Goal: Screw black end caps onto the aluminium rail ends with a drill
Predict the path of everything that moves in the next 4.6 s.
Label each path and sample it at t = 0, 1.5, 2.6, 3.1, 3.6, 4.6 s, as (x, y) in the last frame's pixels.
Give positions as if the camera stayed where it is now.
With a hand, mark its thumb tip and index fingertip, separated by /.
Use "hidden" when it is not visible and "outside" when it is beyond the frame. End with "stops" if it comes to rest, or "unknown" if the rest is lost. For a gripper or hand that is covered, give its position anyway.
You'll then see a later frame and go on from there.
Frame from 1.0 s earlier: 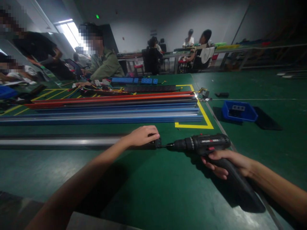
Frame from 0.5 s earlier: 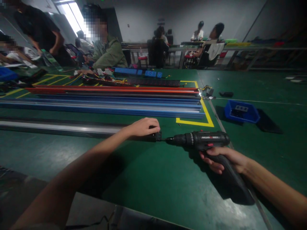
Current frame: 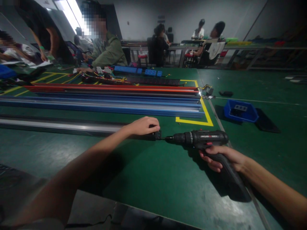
left hand: (160, 128)/(157, 131) (161, 128)/(156, 132) (161, 128)/(156, 132) (161, 129)/(156, 133) (161, 128)/(156, 132) (155, 143)/(156, 137)

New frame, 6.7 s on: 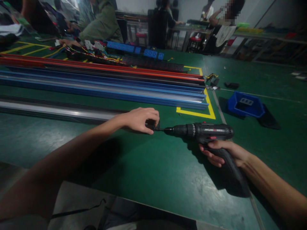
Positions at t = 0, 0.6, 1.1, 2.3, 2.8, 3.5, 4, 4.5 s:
black cordless drill: (212, 135) (211, 135) (211, 136) (211, 136) (220, 134) (244, 125) (232, 138) (223, 139)
left hand: (153, 133)/(153, 127) (153, 133)/(153, 127) (153, 133)/(153, 127) (153, 133)/(154, 127) (154, 129)/(164, 116) (179, 113)/(182, 116) (181, 106)/(184, 107) (163, 103)/(159, 101)
right hand: (208, 145)/(202, 149) (208, 145)/(203, 149) (208, 146)/(203, 149) (209, 145)/(201, 148) (220, 144)/(206, 144) (244, 137)/(230, 130) (233, 148)/(216, 142) (225, 150)/(209, 145)

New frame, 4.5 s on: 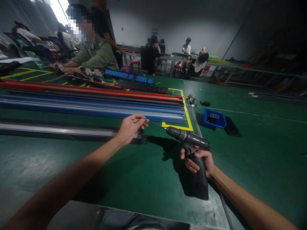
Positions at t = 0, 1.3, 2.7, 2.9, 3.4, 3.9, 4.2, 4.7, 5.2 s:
black cordless drill: (193, 146) (189, 146) (190, 147) (190, 146) (191, 145) (190, 144) (190, 144) (191, 141) (189, 137)
left hand: (147, 120)/(145, 119) (147, 124)/(145, 128) (147, 124)/(145, 127) (147, 123)/(146, 127) (148, 126)/(146, 128) (149, 127)/(148, 127) (136, 117)/(140, 115) (145, 126)/(143, 129) (145, 128)/(142, 130)
right hand: (195, 155)/(183, 152) (192, 155)/(183, 155) (192, 155)/(181, 154) (192, 155)/(182, 154) (192, 155)/(182, 155) (192, 154)/(182, 154) (193, 153)/(184, 152) (190, 149)/(181, 148) (190, 146)/(181, 146)

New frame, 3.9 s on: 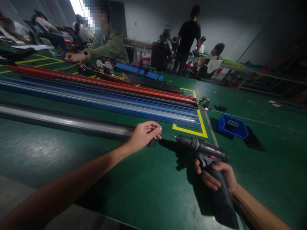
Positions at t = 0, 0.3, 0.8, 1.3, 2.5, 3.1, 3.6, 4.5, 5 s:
black cordless drill: (209, 155) (209, 154) (209, 151) (207, 146) (204, 142) stops
left hand: (163, 129)/(161, 129) (149, 116)/(153, 114) (156, 127)/(153, 130) stops
right hand: (211, 167)/(199, 165) (212, 166)/(201, 163) (208, 160)/(196, 158) (208, 156)/(197, 156) (205, 152)/(195, 151) (205, 152)/(194, 151) (204, 152)/(193, 152) (201, 152)/(194, 155) (201, 152)/(195, 156)

